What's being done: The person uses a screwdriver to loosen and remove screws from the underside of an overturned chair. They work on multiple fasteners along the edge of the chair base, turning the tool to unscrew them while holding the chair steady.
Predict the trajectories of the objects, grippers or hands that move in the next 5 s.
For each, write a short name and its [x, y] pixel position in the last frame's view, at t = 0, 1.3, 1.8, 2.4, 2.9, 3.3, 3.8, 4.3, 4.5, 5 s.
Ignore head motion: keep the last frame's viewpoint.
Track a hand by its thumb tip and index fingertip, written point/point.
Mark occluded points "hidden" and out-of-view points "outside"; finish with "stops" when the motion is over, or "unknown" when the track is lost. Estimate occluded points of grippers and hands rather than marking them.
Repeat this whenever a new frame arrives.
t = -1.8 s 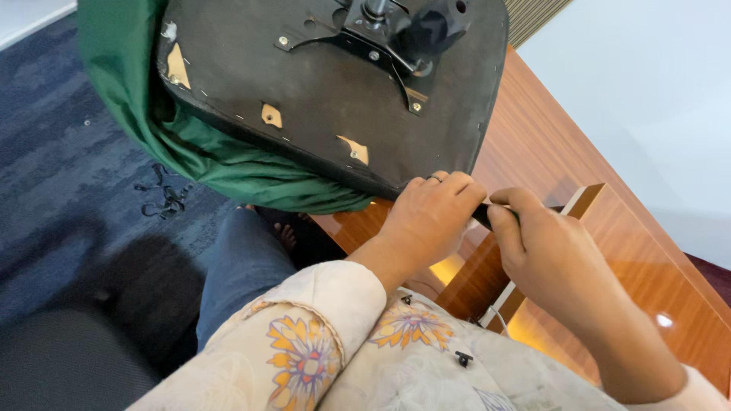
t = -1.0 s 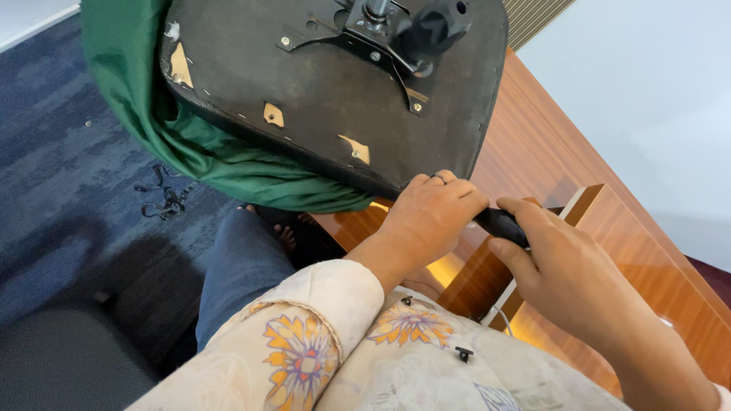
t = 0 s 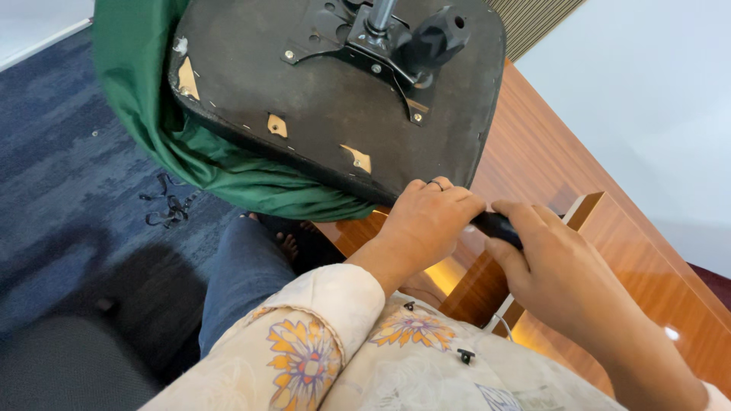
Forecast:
left hand: [457, 218]/[474, 213] [463, 221]/[477, 198] [471, 230]/[479, 207] [469, 223]/[475, 207] [469, 226]/[473, 210] [465, 226]/[475, 213] [461, 228]/[477, 212] [463, 228]/[471, 208] [449, 228]/[466, 215] [458, 226]/[473, 215]
right hand: [486, 232]/[491, 202] [479, 216]/[497, 226] [505, 230]/[509, 217] [480, 213]/[500, 219] [487, 222]/[500, 229] [485, 234]/[500, 228] [492, 232]/[492, 219] [493, 237]/[506, 227] [488, 243]/[498, 223] [490, 248]/[492, 214]

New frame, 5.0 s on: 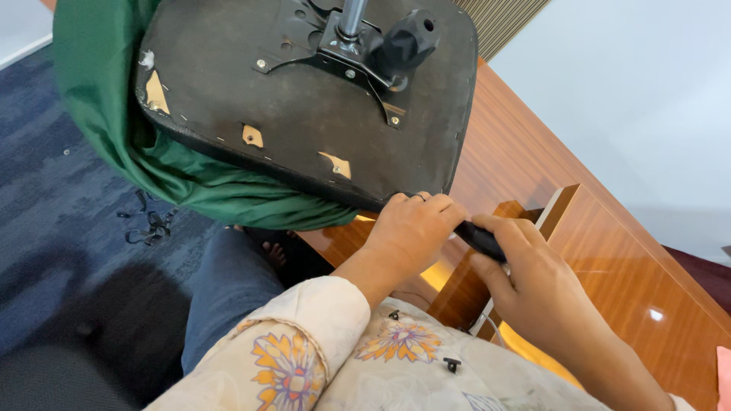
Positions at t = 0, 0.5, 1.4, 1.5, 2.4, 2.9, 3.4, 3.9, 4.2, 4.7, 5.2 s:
black-handled screwdriver: [480, 239] [478, 236] [479, 230] [478, 228] [482, 234] [478, 224] [481, 217] [467, 218] [475, 232] [477, 236] [479, 226]
right hand: [472, 253]/[474, 219] [467, 244]/[475, 211] [484, 248]/[482, 216] [484, 244]/[482, 216] [473, 241]/[480, 210] [469, 230]/[477, 208] [466, 226]/[487, 217] [478, 205]/[478, 201] [467, 243]/[471, 217] [462, 243]/[475, 216] [467, 231]/[476, 216]

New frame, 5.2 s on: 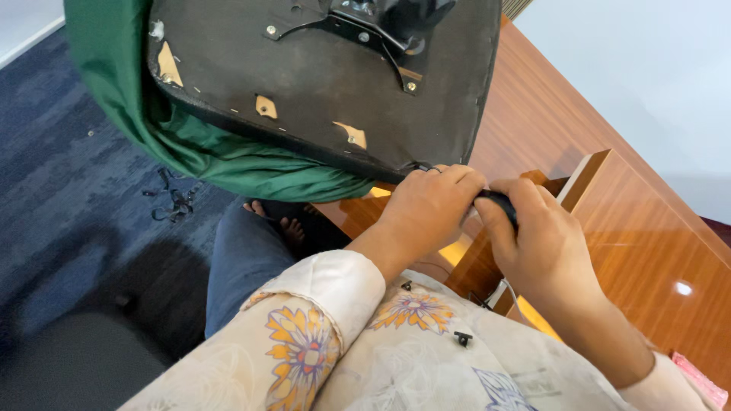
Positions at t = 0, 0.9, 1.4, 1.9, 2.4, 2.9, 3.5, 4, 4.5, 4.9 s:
black-handled screwdriver: [497, 201] [486, 186] [489, 169] [494, 156] [490, 155] [494, 153] [494, 152] [498, 155] stops
left hand: [468, 206]/[479, 188] [466, 185]/[470, 171] [473, 179]/[472, 163] [465, 172]/[474, 154] [466, 167]/[468, 154] [466, 169]/[465, 159] [467, 168]/[463, 159] [464, 170]/[463, 164] stops
right hand: [484, 206]/[493, 191] [481, 198]/[473, 175] [491, 181]/[487, 164] [477, 166]/[487, 144] [481, 164]/[479, 149] [472, 158]/[491, 145] [473, 160]/[489, 142] [472, 158]/[491, 144] [485, 153]/[492, 146] [475, 160]/[495, 146]

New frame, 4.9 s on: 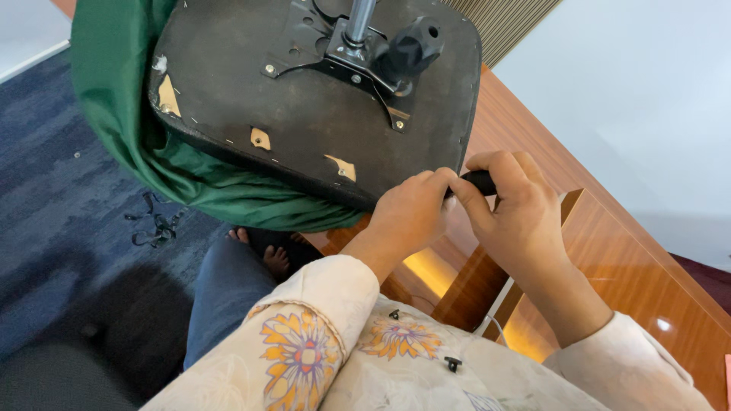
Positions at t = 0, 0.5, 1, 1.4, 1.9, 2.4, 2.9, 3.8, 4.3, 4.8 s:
black-handled screwdriver: [476, 182] [470, 181] [470, 182] [467, 179] [470, 180] [467, 188] [469, 185] [471, 198] stops
right hand: [457, 183]/[475, 171] [450, 179]/[468, 169] [456, 184]/[458, 170] [462, 189]/[458, 172] [453, 186]/[464, 174] [457, 195]/[453, 177] [460, 194]/[459, 175] [465, 205]/[453, 193] [472, 203]/[463, 187] [470, 205]/[463, 190]

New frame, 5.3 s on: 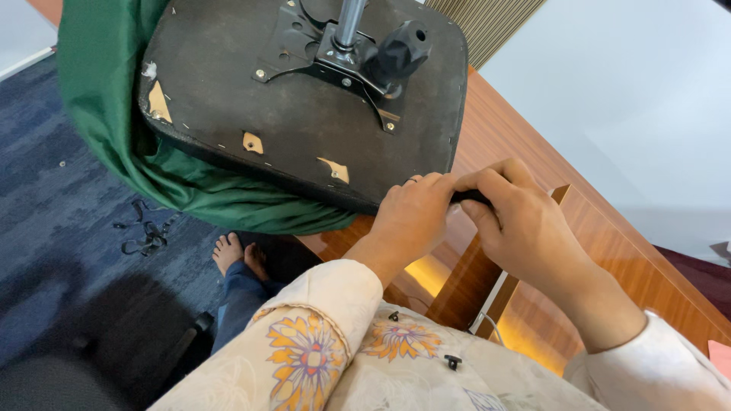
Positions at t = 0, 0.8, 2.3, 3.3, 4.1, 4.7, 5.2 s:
left hand: [452, 201]/[449, 195] [447, 202]/[451, 188] [444, 210]/[450, 199] [447, 207]/[449, 190] [453, 214]/[456, 203] stops
right hand: [466, 204]/[460, 187] [460, 203]/[465, 180] [466, 202]/[478, 187] [463, 195]/[475, 197] [478, 222]/[478, 195] [471, 194]/[480, 199] [462, 204]/[475, 204]

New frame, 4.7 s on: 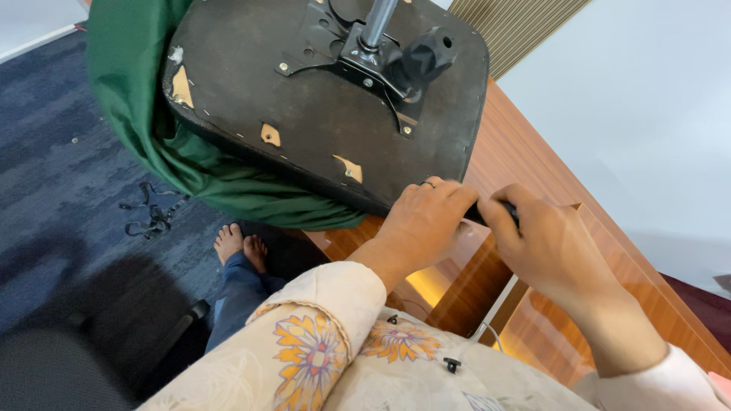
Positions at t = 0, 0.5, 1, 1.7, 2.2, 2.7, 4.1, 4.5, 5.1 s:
right hand: [487, 203]/[494, 209] [476, 212]/[489, 213] [488, 199]/[503, 207] [477, 229]/[479, 201] [477, 225]/[480, 202] [475, 226]/[480, 202] [471, 221]/[481, 207] [474, 202]/[492, 210] [474, 216]/[481, 200]

